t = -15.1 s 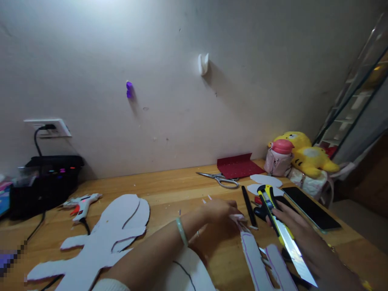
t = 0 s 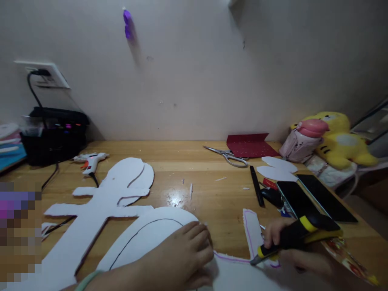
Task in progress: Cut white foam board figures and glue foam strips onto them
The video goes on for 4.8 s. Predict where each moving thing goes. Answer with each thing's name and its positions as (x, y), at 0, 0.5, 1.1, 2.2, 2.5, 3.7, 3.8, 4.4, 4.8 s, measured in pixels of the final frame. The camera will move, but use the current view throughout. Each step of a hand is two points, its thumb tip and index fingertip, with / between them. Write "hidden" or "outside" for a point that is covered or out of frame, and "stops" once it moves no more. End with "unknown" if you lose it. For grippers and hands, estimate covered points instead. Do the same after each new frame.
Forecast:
yellow and black utility knife: (294, 234) (258, 198) (230, 178) (192, 166) (192, 166) (191, 169) (191, 169) (190, 168) (189, 165)
white foam figure with purple outline: (221, 275) (218, 257) (204, 242) (203, 248) stops
left hand: (212, 285)/(210, 257) (207, 238)/(198, 241) (193, 234)/(195, 224) (194, 233)/(202, 224) (194, 234)/(203, 224) (199, 233)/(208, 226) (199, 233)/(209, 227) (200, 235)/(206, 227) (200, 236)/(205, 228)
right hand: (272, 249)/(274, 247) (244, 201)/(247, 192) (225, 163)/(232, 168) (184, 168)/(189, 170) (185, 168)/(189, 170) (188, 170)/(189, 171) (187, 170)/(188, 172) (186, 170)/(185, 170) (185, 167)/(185, 170)

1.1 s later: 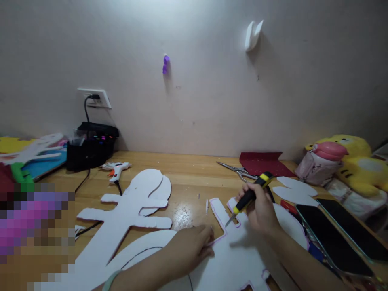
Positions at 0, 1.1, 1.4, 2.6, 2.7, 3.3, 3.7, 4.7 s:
yellow and black utility knife: (250, 196) (210, 181) (211, 182) (208, 184) (207, 184) (205, 183) (204, 180) (198, 168)
white foam figure with purple outline: (221, 265) (221, 272) (221, 271) (224, 273) (224, 274) (224, 273) (224, 272) (227, 262)
left hand: (210, 254)/(211, 243) (212, 253)/(220, 244) (211, 254)/(220, 244) (217, 254)/(225, 247) (217, 254)/(227, 248) (218, 256)/(223, 248) (218, 257)/(222, 249) (217, 259)/(227, 250)
right hand: (246, 182)/(251, 187) (203, 183)/(207, 186) (204, 183)/(207, 186) (204, 185)/(205, 187) (204, 185)/(204, 187) (202, 184)/(201, 185) (201, 182)/(200, 184) (195, 170)/(195, 171)

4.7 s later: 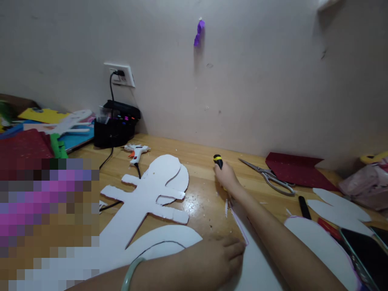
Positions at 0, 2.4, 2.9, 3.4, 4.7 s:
yellow and black utility knife: (219, 164) (284, 200) (282, 201) (284, 189) (270, 192)
white foam figure with purple outline: (246, 276) (243, 277) (241, 275) (241, 275) (241, 268)
L-shaped white foam strip: hidden (246, 245) (227, 174) (217, 195) (208, 187)
left hand: (237, 273)/(248, 265) (275, 248)/(252, 240) (237, 197)/(232, 193) (217, 192)/(213, 184) (256, 238)/(248, 216)
right hand: (215, 165)/(215, 167) (263, 201)/(267, 191) (261, 203)/(272, 198) (271, 180)/(278, 181) (257, 186)/(268, 190)

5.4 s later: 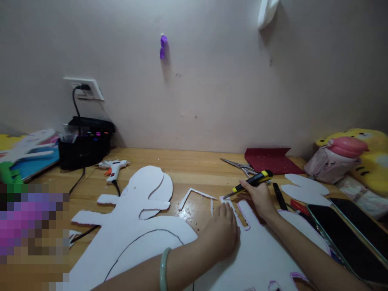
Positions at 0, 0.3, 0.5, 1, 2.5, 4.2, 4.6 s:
yellow and black utility knife: (250, 183) (273, 179) (290, 176) (282, 184) (356, 228) (307, 271) (304, 277)
white foam figure with purple outline: (229, 265) (232, 264) (234, 262) (234, 261) (230, 255) (193, 233) (195, 242)
small white foam scrap: (224, 199) (245, 192) (248, 190) stops
left hand: (239, 229)/(233, 210) (239, 230)/(232, 211) (239, 230)/(233, 219) (245, 238)/(249, 223) (237, 187)/(234, 181) (194, 279)/(207, 246) (207, 260)/(210, 228)
right hand: (237, 180)/(247, 182) (261, 173)/(274, 174) (274, 169)/(283, 172) (267, 179)/(277, 182) (348, 218)/(352, 218) (276, 255)/(282, 246) (271, 265)/(278, 254)

